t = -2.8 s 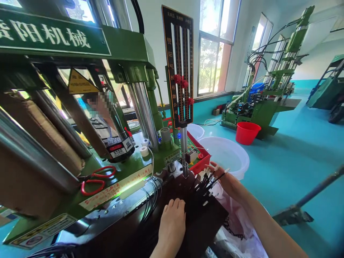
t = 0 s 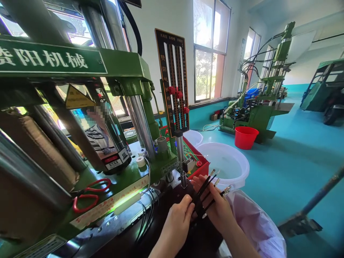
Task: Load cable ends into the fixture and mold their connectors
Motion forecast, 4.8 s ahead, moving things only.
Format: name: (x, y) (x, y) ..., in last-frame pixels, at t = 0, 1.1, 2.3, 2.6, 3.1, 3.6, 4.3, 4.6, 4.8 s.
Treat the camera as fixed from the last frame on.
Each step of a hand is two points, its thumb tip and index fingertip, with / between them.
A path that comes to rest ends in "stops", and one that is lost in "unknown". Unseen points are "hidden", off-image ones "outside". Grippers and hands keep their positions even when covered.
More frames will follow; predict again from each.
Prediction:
black cable bunch with metal plugs: (203, 199) (199, 227) (167, 242) (182, 234) (186, 231) (182, 232) (177, 235) stops
slotted metal fixture bar: hidden hidden (171, 204) (183, 209) (179, 205) (182, 202) (181, 207) (183, 205) (180, 210)
left hand: (195, 203)/(195, 212) (203, 227)/(210, 238) (170, 226)/(174, 238) (190, 225)/(189, 234) (193, 226)/(192, 232) (188, 223)/(187, 226) (175, 220)/(180, 225) unknown
right hand: (211, 182)/(203, 176) (191, 197)/(178, 198) (181, 210)/(179, 211) (192, 212)/(186, 210) (190, 218)/(185, 211) (194, 214)/(190, 207) (192, 218)/(188, 212) (194, 216)/(190, 207) (192, 220)/(186, 211)

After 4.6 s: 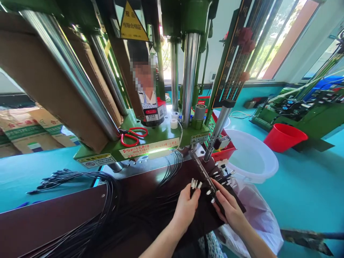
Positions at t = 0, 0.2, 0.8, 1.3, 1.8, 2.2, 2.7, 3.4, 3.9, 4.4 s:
black cable bunch with metal plugs: (198, 196) (199, 196) (199, 200) (194, 198) (196, 202) (194, 203) (195, 202) (193, 202) (195, 206) (201, 213)
slotted metal fixture bar: (205, 176) (202, 179) (200, 181) (202, 177) (198, 182) (197, 183) (196, 185) (198, 183) (193, 187) (197, 192)
right hand: (216, 189)/(210, 180) (214, 192)/(206, 182) (212, 196)/(204, 184) (215, 192)/(207, 182) (212, 196)/(203, 187) (211, 197)/(203, 187) (211, 198)/(203, 188) (214, 196)/(205, 187) (211, 199)/(202, 190) (216, 197)/(204, 191)

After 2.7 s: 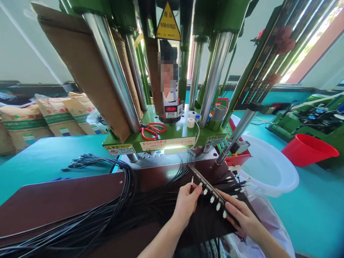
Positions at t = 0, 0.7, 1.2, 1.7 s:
black cable bunch with metal plugs: (207, 204) (206, 204) (207, 208) (214, 216)
slotted metal fixture bar: (209, 187) (210, 186) (206, 188) (209, 194)
left hand: (203, 184)/(199, 193) (187, 177)/(191, 185) (196, 184)/(196, 193) (200, 196)/(198, 202)

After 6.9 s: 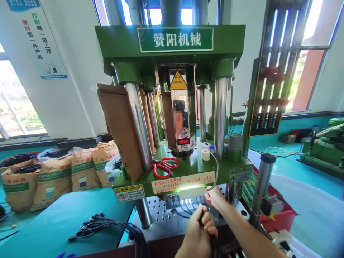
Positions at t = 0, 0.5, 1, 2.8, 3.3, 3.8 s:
black cable bunch with metal plugs: hidden outside outside (207, 215) (202, 212) (199, 211)
slotted metal fixture bar: hidden (193, 212) (202, 232) (189, 232) stops

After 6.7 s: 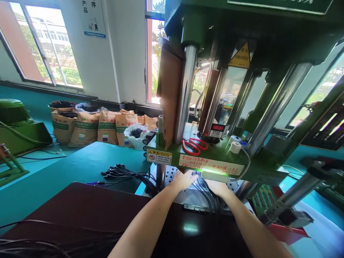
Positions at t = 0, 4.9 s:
black cable bunch with metal plugs: (208, 196) (232, 223)
left hand: (195, 175)/(193, 172) outside
right hand: (205, 176)/(202, 175) outside

